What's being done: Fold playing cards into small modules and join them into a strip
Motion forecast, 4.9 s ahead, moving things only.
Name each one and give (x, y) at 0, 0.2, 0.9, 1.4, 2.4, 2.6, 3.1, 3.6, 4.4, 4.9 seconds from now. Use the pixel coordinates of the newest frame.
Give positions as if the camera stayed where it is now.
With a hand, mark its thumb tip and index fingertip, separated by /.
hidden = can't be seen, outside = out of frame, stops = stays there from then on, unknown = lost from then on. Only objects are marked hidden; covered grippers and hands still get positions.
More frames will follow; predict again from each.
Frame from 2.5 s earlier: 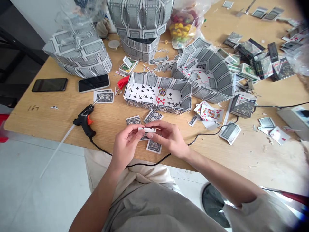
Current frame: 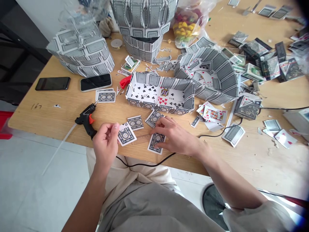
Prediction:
ten of spades playing card: (126, 134) (130, 132) (151, 138) (145, 136) (138, 146) (140, 144) (140, 142) (140, 141) (140, 124) (143, 124)
nine of spades playing card: (156, 142) (156, 141) (148, 139) (147, 141) (145, 143) (146, 143) (146, 141) (144, 141) (144, 128) (145, 129)
left hand: (117, 124)/(118, 130) (122, 124)/(122, 128) (148, 137)/(148, 133) (142, 132)/(140, 126) (129, 125)/(135, 128) (140, 131)/(139, 136) (140, 129)/(140, 137) (138, 128)/(139, 132) (146, 137)/(144, 136) (139, 133)/(139, 145)
right hand: (156, 145)/(151, 135) (152, 142)/(153, 138) (146, 136)/(152, 128) (150, 132)/(149, 129) (147, 142)/(148, 138) (147, 142)/(150, 137) (148, 142)/(150, 138) (147, 142)/(149, 137) (151, 134)/(152, 132) (149, 135)/(150, 127)

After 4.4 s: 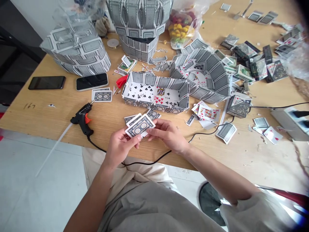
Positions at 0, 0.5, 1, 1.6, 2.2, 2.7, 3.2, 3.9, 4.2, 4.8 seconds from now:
ten of spades playing card: (137, 122) (139, 123) (140, 123) (141, 122) (141, 124) (141, 124) (140, 127) (141, 132) (142, 133) (143, 136)
nine of spades playing card: (141, 127) (141, 128) (142, 128) (142, 127) (141, 129) (141, 129) (140, 131) (142, 137) (143, 138) (144, 139)
left hand: (142, 135)/(140, 135) (135, 131)/(135, 144) (136, 132)/(134, 145) (142, 134)/(138, 127) (141, 135)/(138, 130) (135, 132)/(135, 142) (138, 131)/(135, 127) (138, 131)/(137, 128) (139, 132)/(137, 132) (138, 131)/(140, 129)
right hand: (147, 132)/(148, 130) (145, 133)/(146, 125) (146, 132)/(147, 127) (146, 132)/(147, 128) (145, 137)/(144, 127) (145, 135)/(144, 127) (143, 139)/(143, 130) (144, 133)/(143, 133) (145, 134)/(144, 129) (147, 132)/(146, 129)

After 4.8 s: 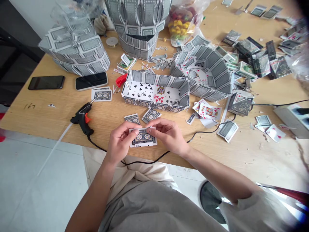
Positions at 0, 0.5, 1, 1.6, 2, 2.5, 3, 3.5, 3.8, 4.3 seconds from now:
nine of spades playing card: (144, 138) (143, 139) (142, 138) (144, 140) (144, 141) (144, 143) (142, 130) (142, 134) (139, 133) (141, 129)
left hand: (138, 130)/(140, 128) (137, 128)/(139, 131) (140, 129)/(140, 132) (141, 131)/(139, 137) (142, 132)/(138, 140) (140, 132)/(138, 138) (142, 135)/(139, 131) (142, 134)/(136, 136) (137, 133)/(135, 135) (139, 140)/(139, 133)
right hand: (147, 131)/(146, 128) (147, 132)/(144, 133) (147, 132)/(143, 131) (144, 131)/(145, 135) (142, 135)/(143, 137) (142, 135)/(144, 138) (147, 126)/(146, 129) (145, 132)/(145, 129) (146, 133)/(143, 130) (146, 142)/(145, 134)

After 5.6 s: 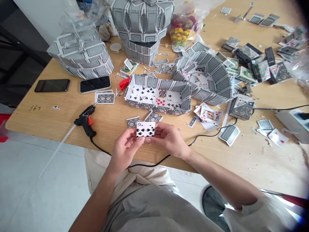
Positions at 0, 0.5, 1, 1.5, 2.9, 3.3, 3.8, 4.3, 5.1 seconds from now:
ten of spades playing card: (145, 133) (146, 139) (146, 145) (146, 146) (142, 142) (145, 136) (145, 136) (148, 140) (148, 148)
nine of spades playing card: (145, 130) (146, 134) (146, 142) (146, 143) (142, 139) (145, 133) (145, 135) (148, 139) (148, 146)
left hand: (144, 138)/(141, 133) (144, 140)/(141, 141) (141, 139)/(142, 135) (140, 137)/(140, 139) (139, 132)/(138, 133) (150, 142)/(141, 126) (146, 140)/(145, 126) (152, 147)/(146, 129) (140, 144)/(138, 138)
right hand: (145, 144)/(147, 134) (148, 135)/(146, 130) (147, 140)/(145, 135) (148, 137)/(146, 137) (145, 142)/(145, 132) (147, 133)/(150, 132) (147, 143)/(152, 136) (154, 142)/(150, 139) (146, 158)/(156, 147)

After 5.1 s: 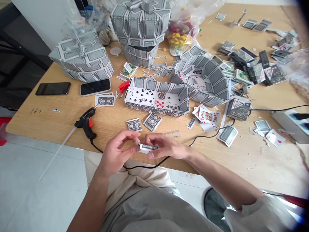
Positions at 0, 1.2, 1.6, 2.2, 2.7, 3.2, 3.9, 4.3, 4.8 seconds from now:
ten of spades playing card: (148, 149) (142, 133) (144, 131) (144, 144) (144, 145) (142, 145) (142, 135) (142, 129) (138, 135)
nine of spades playing card: (148, 147) (145, 124) stops
left hand: (140, 146)/(138, 139) (135, 134)/(133, 134) (139, 135)/(135, 133) (141, 138)/(140, 134) (140, 138)/(140, 137) (138, 137)/(140, 136) (143, 142)/(139, 134) (140, 140)/(139, 140) (127, 139)/(130, 130)
right hand: (147, 159)/(156, 148) (150, 130)/(152, 132) (151, 130)/(154, 130) (145, 141)/(146, 132) (146, 137)/(145, 136) (145, 139)/(145, 136) (145, 141)/(144, 133) (144, 141)/(143, 140) (145, 146)/(147, 146)

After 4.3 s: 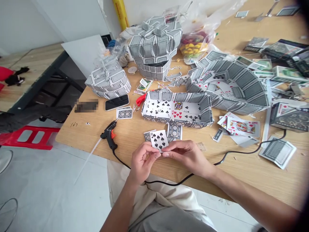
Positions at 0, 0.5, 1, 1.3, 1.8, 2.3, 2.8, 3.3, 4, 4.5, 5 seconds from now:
ten of spades playing card: (160, 142) (156, 148) (140, 149) (143, 148) (146, 149) (142, 150) (143, 153) (135, 154) (147, 154) (136, 152) (132, 150)
nine of spades playing card: (157, 133) (159, 138) (160, 143) (159, 145) (162, 147) (163, 148) (162, 150) (162, 143) (160, 145) (157, 148) (151, 145)
left hand: (158, 154)/(157, 154) (146, 153)/(148, 143) (139, 152)/(139, 143) (143, 147)/(142, 136) (155, 145)/(150, 139) (150, 147)/(149, 142) (155, 148)/(150, 148) (140, 148)/(135, 144) (155, 149)/(150, 142) (150, 148)/(144, 143) (144, 146)/(138, 142)
right hand: (163, 155)/(161, 154) (164, 161)/(166, 161) (164, 154)/(160, 138) (163, 153)/(158, 135) (166, 157)/(163, 135) (170, 148)/(167, 139) (168, 154)/(168, 146) (172, 152)/(165, 154) (171, 155)/(162, 154) (170, 148)/(169, 146) (177, 141)/(169, 123)

